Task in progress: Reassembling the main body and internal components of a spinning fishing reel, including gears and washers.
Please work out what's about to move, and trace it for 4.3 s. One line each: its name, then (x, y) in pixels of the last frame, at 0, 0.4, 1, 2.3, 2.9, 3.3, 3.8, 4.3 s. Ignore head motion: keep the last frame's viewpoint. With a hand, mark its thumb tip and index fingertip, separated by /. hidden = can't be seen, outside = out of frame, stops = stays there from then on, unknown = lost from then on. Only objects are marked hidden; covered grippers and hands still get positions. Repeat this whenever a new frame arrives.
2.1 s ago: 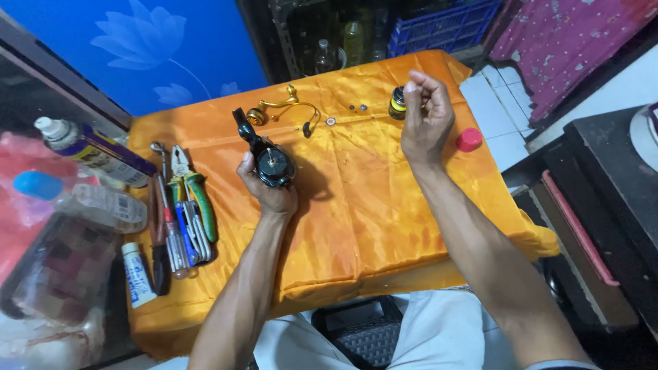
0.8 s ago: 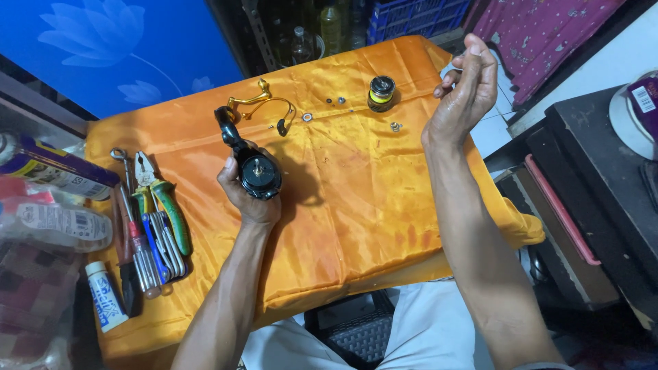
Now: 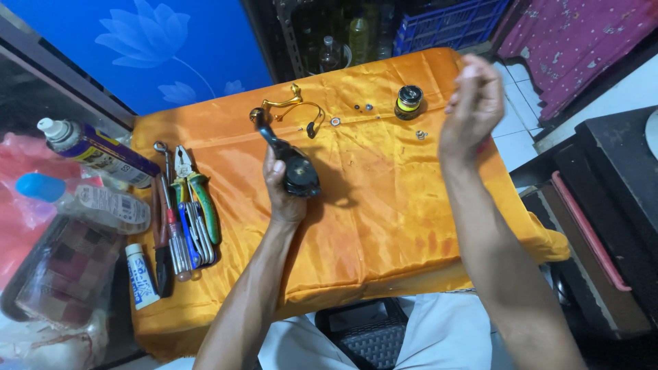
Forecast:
black spinning reel body: (297, 172) (282, 164) (290, 169) (291, 175) (300, 186) (301, 191) (295, 199) (293, 197)
left hand: (281, 163)/(289, 151) (253, 159)/(271, 147) (261, 159)/(274, 146) (271, 157)/(284, 149) (282, 166)/(299, 160) (284, 164)/(302, 162) (283, 165)/(316, 169) (279, 162)/(313, 169)
right hand: (472, 71)/(465, 63) (323, 195)/(330, 195) (347, 165)/(344, 160) (422, 140)/(423, 138) (429, 142)/(421, 140) (421, 139)/(418, 133) (401, 147)/(394, 138) (332, 190)/(326, 172)

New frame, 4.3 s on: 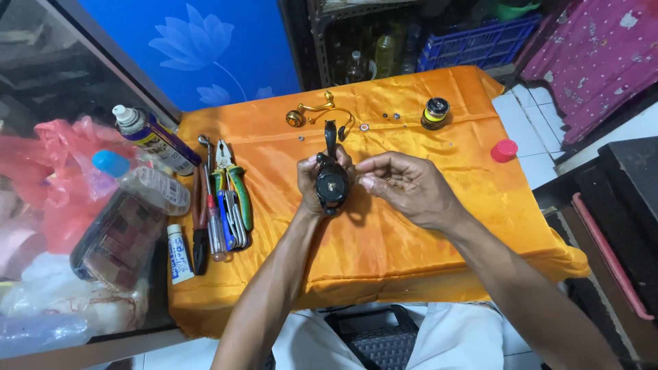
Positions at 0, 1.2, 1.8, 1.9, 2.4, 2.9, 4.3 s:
black spinning reel body: (331, 183) (323, 170) (371, 173) (377, 173) (385, 196) stops
crumpled white tissue: hidden hidden hidden hidden (351, 175) (436, 216) (448, 230)
left hand: (314, 156)/(343, 166) (307, 146)/(333, 154) (351, 143)/(354, 159) (357, 148)/(356, 158) (352, 181)/(367, 156) (441, 223)/(429, 173) (455, 234)/(460, 219)
right hand: (364, 182)/(359, 165) (370, 167)/(369, 161) (388, 172)/(390, 166) (391, 171)/(392, 166) (408, 201)/(411, 191) (443, 221)/(446, 209) (464, 233)/(464, 228)

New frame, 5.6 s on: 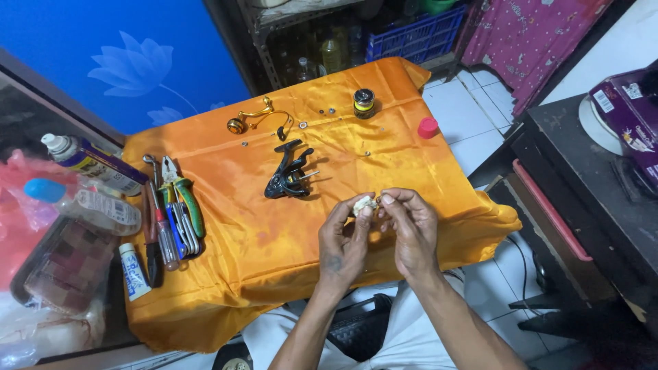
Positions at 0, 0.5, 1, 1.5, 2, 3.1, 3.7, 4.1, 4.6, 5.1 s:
thin metal ring washer: (378, 199) (377, 200) (375, 201) (374, 202) hidden hidden hidden (373, 217) hidden hidden
left hand: (366, 208)/(371, 192) (364, 206)/(374, 200) (367, 212)/(367, 229) (361, 207)/(374, 214) (364, 209)/(372, 209) (367, 213)/(376, 196) (364, 217)/(375, 197) (366, 219)/(371, 197) (365, 215)/(368, 194) (365, 215)/(371, 202)
right hand: (385, 198)/(383, 193) (373, 212)/(372, 202) (373, 217)/(367, 205) (378, 207)/(375, 190) (370, 219)/(366, 197) (375, 216)/(369, 209) (371, 216)/(370, 203) (377, 212)/(373, 206) (372, 213)/(367, 208) (364, 217)/(370, 202)

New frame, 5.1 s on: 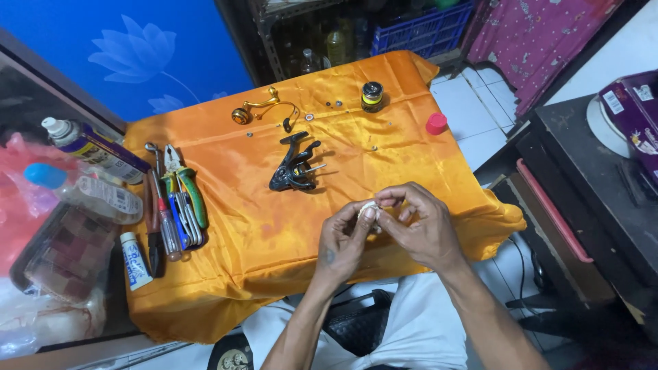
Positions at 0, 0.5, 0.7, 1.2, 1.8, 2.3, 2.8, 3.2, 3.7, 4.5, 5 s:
thin metal ring washer: hidden hidden (386, 202) (375, 206) (370, 205) (366, 205) (368, 199) hidden hidden hidden (367, 214)
left hand: (373, 211)/(379, 198) (368, 206)/(373, 192) (370, 206)/(367, 187) (379, 217)/(361, 185) (365, 208)/(355, 185) (364, 208)/(363, 191) (364, 209)/(362, 188) (365, 215)/(362, 196) (363, 212)/(360, 197) (366, 217)/(363, 202) (360, 217)/(359, 203)
right hand: (371, 213)/(378, 198) (383, 208)/(385, 200) (393, 206)/(392, 198) (379, 204)/(378, 197) (377, 208)/(370, 194) (372, 213)/(368, 197) (374, 217)/(363, 210) (373, 214)/(368, 200) (371, 218)/(366, 199) (376, 212)/(369, 204) (368, 215)/(370, 209)

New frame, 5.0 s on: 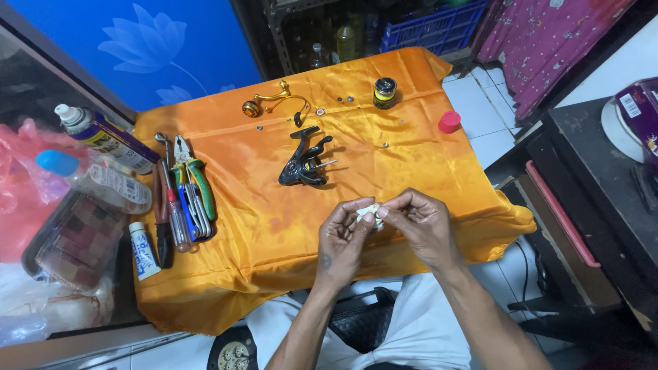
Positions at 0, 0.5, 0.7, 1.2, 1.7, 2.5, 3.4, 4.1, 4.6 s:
black spinning reel body: (302, 165) (302, 165) (302, 165) (305, 164) (301, 162) (319, 159) (307, 163) stops
crumpled white tissue: (369, 215) (314, 227) hidden hidden hidden hidden hidden hidden hidden
thin metal ring washer: (377, 212) (385, 200) (373, 193) (346, 168) hidden hidden hidden (305, 168) (313, 169)
left hand: (370, 215)/(369, 200) (300, 209)/(320, 216) (273, 178)/(290, 183) (334, 200)/(294, 153) (325, 189)/(304, 155) (338, 164)/(319, 143) (334, 166)/(309, 149) stops
right hand: (378, 213)/(380, 207) (388, 198)/(391, 195) (378, 194)/(381, 190) (352, 172)/(349, 155) (340, 173)/(324, 157) (347, 180)/(323, 168) (324, 171)/(320, 156) (317, 172)/(307, 164) (320, 171)/(313, 161)

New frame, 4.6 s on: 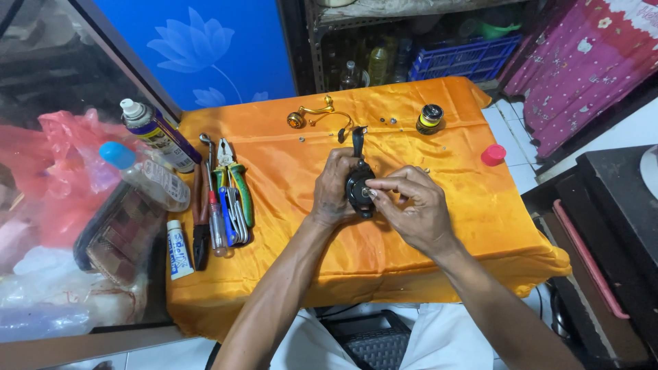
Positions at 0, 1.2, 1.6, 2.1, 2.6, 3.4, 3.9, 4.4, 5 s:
black spinning reel body: (361, 187) (355, 187) (362, 186) (382, 185) (378, 189) stops
thin metal ring washer: (367, 191) (360, 191) (363, 187) (383, 187) (377, 192) (375, 191) stops
left hand: (379, 191)/(362, 171) (381, 201)/(357, 169) (383, 196)/(361, 164) (389, 220)/(380, 167) (372, 198)/(383, 173) (373, 197)/(379, 169) (370, 195)/(381, 170) stops
right hand: (374, 194)/(369, 183) (359, 220)/(370, 190) (357, 214)/(372, 176) (378, 213)/(386, 175) (379, 216)/(384, 190) (378, 214)/(380, 193) (376, 213)/(379, 193) (377, 211)/(378, 194) (379, 207)/(378, 193)

